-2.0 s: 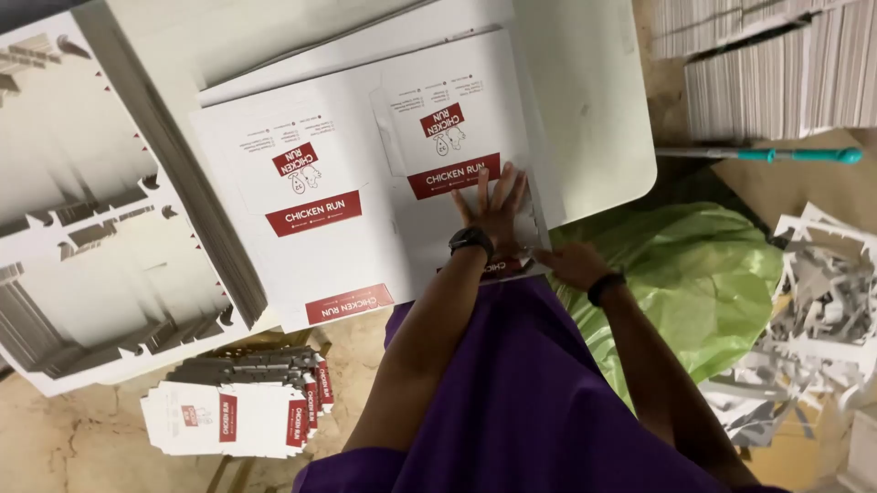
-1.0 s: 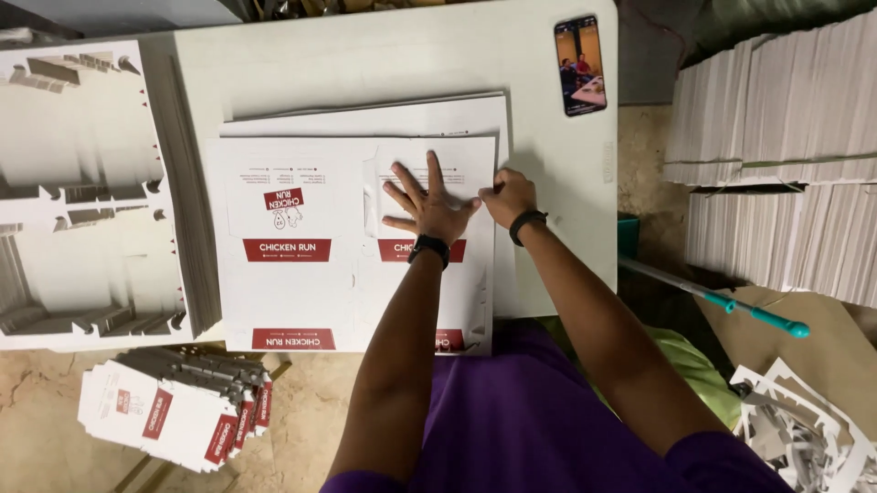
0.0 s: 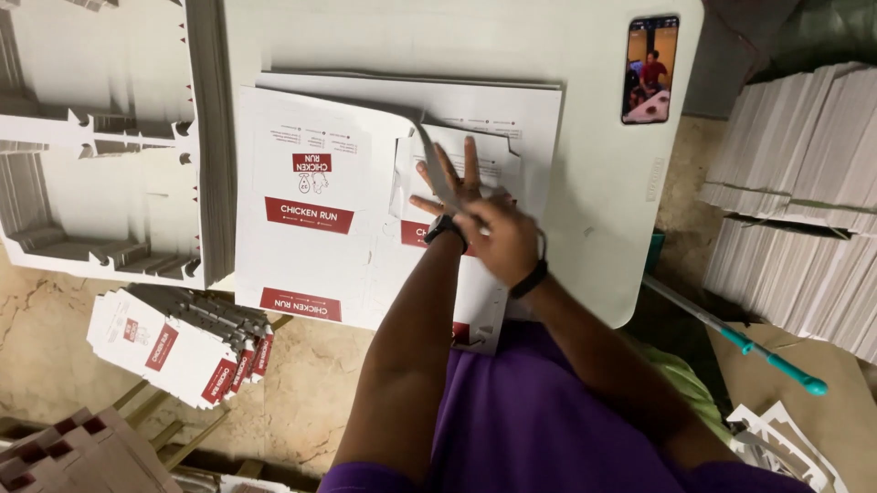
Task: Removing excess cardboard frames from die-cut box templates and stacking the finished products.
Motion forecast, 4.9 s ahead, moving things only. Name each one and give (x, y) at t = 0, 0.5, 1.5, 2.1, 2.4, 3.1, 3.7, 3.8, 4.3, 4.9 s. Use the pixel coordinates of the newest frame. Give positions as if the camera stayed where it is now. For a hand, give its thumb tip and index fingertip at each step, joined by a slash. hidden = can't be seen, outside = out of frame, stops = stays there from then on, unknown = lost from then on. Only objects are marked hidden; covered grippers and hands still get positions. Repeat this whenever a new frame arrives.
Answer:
bunch of die-cut Chicken Run cardboard sheets: (375, 223) (375, 219) (380, 222) (358, 218) (353, 215) (347, 209) (332, 227) (299, 235) (328, 212) (329, 207)
bunch of Chicken Run box templates: (449, 236) (449, 236) (455, 233) (422, 240) (421, 236) (434, 231) (432, 233) stops
left hand: (506, 201)/(473, 148) (498, 253)/(475, 195) (496, 246)/(477, 181) (401, 149)/(380, 89) (399, 153)/(396, 103) (377, 193)/(359, 181) (312, 253)/(294, 263) (275, 261)/(277, 277) (319, 188)/(301, 201) (296, 229)/(314, 145)
right hand: (458, 217)/(466, 210) (491, 227)/(485, 218) (519, 189)/(508, 199) (462, 206)/(471, 202) (467, 219)/(473, 219) (375, 221)/(393, 249) (380, 229)/(394, 254) (381, 223)/(393, 254) (360, 286)/(383, 305) (351, 290)/(376, 310)

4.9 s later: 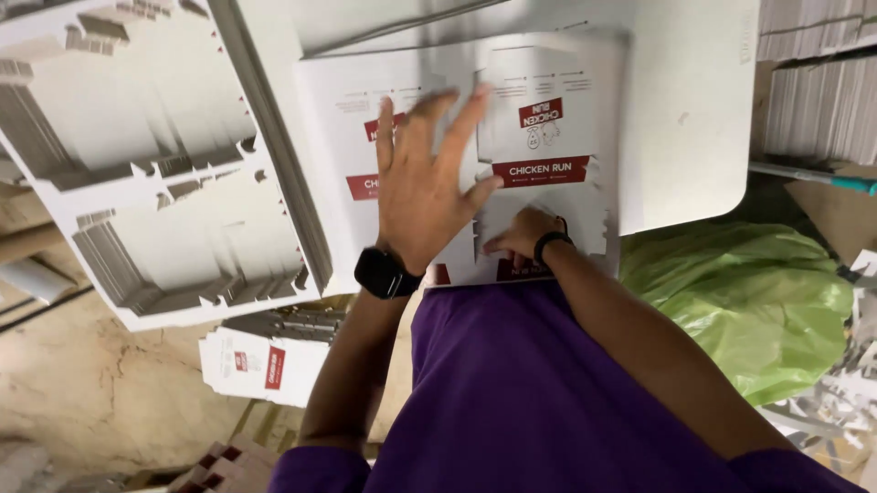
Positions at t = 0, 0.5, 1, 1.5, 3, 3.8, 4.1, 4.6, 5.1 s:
bunch of die-cut Chicken Run cardboard sheets: (463, 167) (464, 166) (476, 176) (474, 176) (478, 181) (478, 172) stops
bunch of Chicken Run box templates: (540, 170) (542, 178) (558, 185) (559, 191) (551, 178) (552, 163) (554, 178) (551, 169) (557, 174)
left hand: (504, 183)/(482, 90) (449, 259)/(456, 269) (479, 286)/(481, 287) (518, 269)/(509, 273) (529, 282)/(516, 278) (523, 287)/(500, 281) (474, 276)/(485, 292) (508, 294)/(505, 318) (616, 263)/(596, 274)
right hand: (479, 251)/(510, 263) (485, 256)/(511, 266) (502, 274)/(532, 275) (511, 275)/(543, 286) (508, 282)/(540, 282) (554, 282)/(547, 254) (516, 287)/(541, 283) (616, 238)/(635, 246) (631, 257)/(655, 247)

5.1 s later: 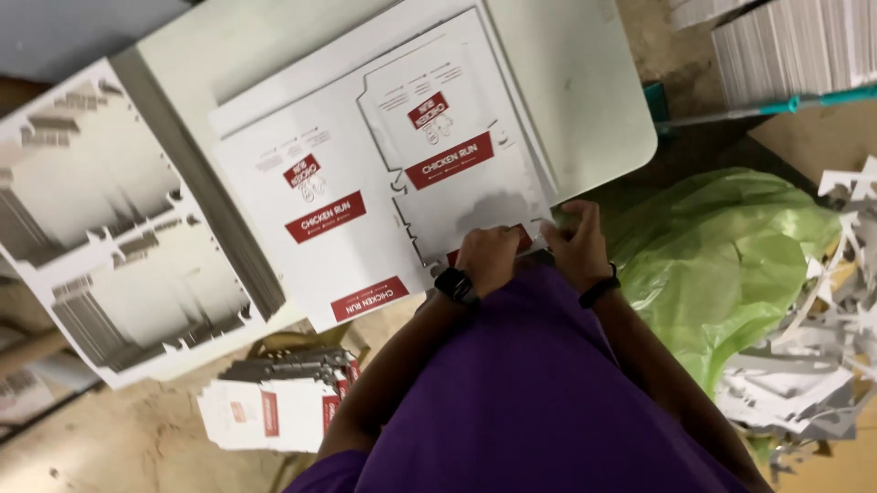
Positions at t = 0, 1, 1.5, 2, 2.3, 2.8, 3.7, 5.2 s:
bunch of die-cut Chicken Run cardboard sheets: (386, 181) (407, 169) (414, 165) (408, 163) (414, 153) (414, 153) (414, 153) (411, 161)
bunch of Chicken Run box templates: (451, 162) (464, 129) (561, 133) (628, 128) (689, 123) (319, 433) outside hidden
left hand: (528, 232)/(513, 247) (464, 229)/(466, 240) (475, 223)/(472, 244) (583, 227)/(552, 166) (575, 206)/(572, 180) outside/(340, 469) outside (386, 257)/(362, 234)
right hand: (547, 224)/(570, 210) (549, 181)/(552, 184) (667, 142)/(675, 147) unknown

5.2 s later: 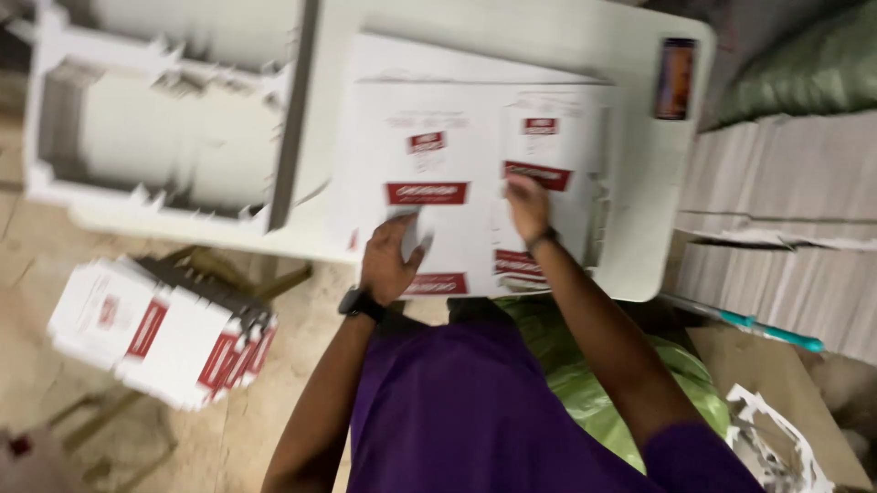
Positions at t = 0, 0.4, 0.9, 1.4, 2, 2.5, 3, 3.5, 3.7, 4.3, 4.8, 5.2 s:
bunch of die-cut Chicken Run cardboard sheets: (480, 189) (471, 193) (492, 187) (493, 178) (485, 166) (488, 162) (483, 164) (474, 176) (471, 176) (471, 171) (471, 176) (474, 178)
left hand: (419, 248)/(416, 217) (475, 231)/(462, 146) (481, 225)/(467, 141) (485, 218)/(468, 151) (483, 219)/(470, 149) (480, 227)/(470, 149) (399, 158)/(380, 137) (372, 120)/(360, 120) (368, 131)/(351, 134) (370, 125)/(351, 143) (380, 140)/(357, 161) (370, 138)/(372, 144)
right hand: (501, 190)/(504, 184) (470, 150)/(492, 148) (479, 149)/(495, 158) (479, 153)/(490, 157) (494, 116)/(481, 161) (508, 115)/(485, 157) (487, 116)/(473, 132) (493, 116)/(516, 112) (393, 137)/(398, 158) (363, 132)/(378, 158) (368, 151)/(381, 153) (387, 162)/(387, 181)

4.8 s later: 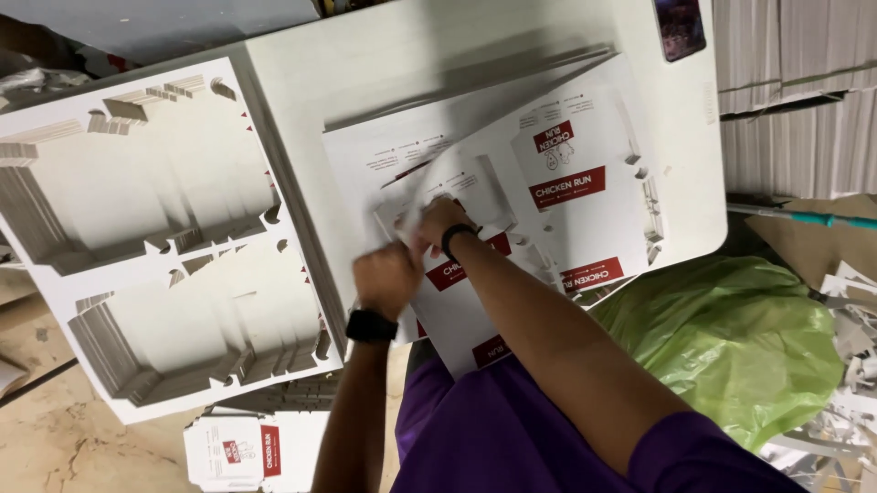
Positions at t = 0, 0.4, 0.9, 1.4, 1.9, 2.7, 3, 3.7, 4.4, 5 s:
left hand: (416, 227)/(401, 252) (407, 232)/(407, 228) (375, 229)/(409, 252) (387, 255)/(404, 289) (390, 261)/(399, 260) (461, 322)/(446, 334) (451, 319)/(434, 329) (443, 314)/(430, 325) (443, 324)/(434, 325) (470, 339)/(459, 348)
right hand: (408, 242)/(420, 235) (427, 236)/(433, 250) (419, 280)/(445, 287) (414, 284)/(445, 288) (425, 275)/(447, 285) (474, 314)/(492, 320) (469, 338)/(484, 322) (443, 336)/(473, 334) (460, 330)/(469, 335) (451, 334)/(472, 332)

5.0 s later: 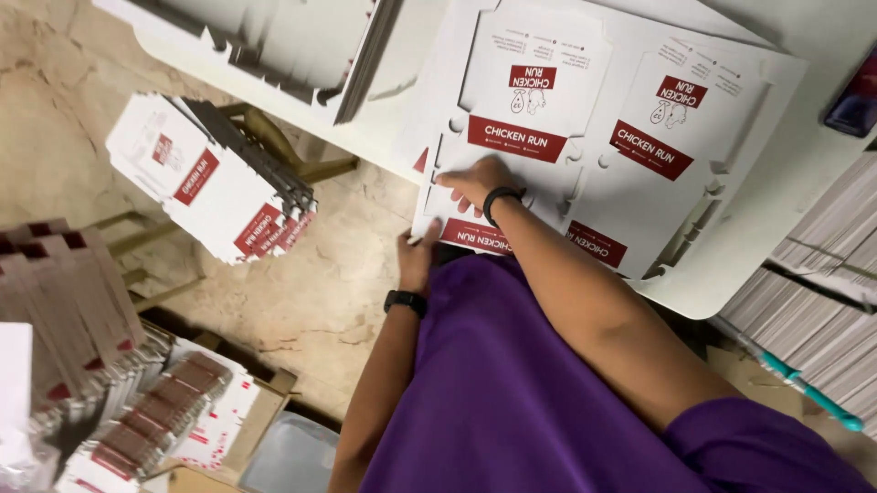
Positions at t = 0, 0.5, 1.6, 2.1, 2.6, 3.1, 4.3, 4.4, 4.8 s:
left hand: (439, 220)/(419, 226) (486, 232)/(484, 241) (487, 238)/(484, 250) (516, 239)/(517, 244) (512, 241)/(514, 255) (501, 240)/(504, 251) (445, 223)/(430, 235) (438, 214)/(425, 233) (433, 219)/(421, 228)
right hand: (439, 181)/(454, 200) (488, 218)/(501, 207) (498, 241)/(493, 146) (527, 253)/(496, 158) (533, 240)/(493, 157) (529, 232)/(495, 156) (437, 217)/(456, 235) (437, 209)/(456, 226) (425, 204)/(447, 226)

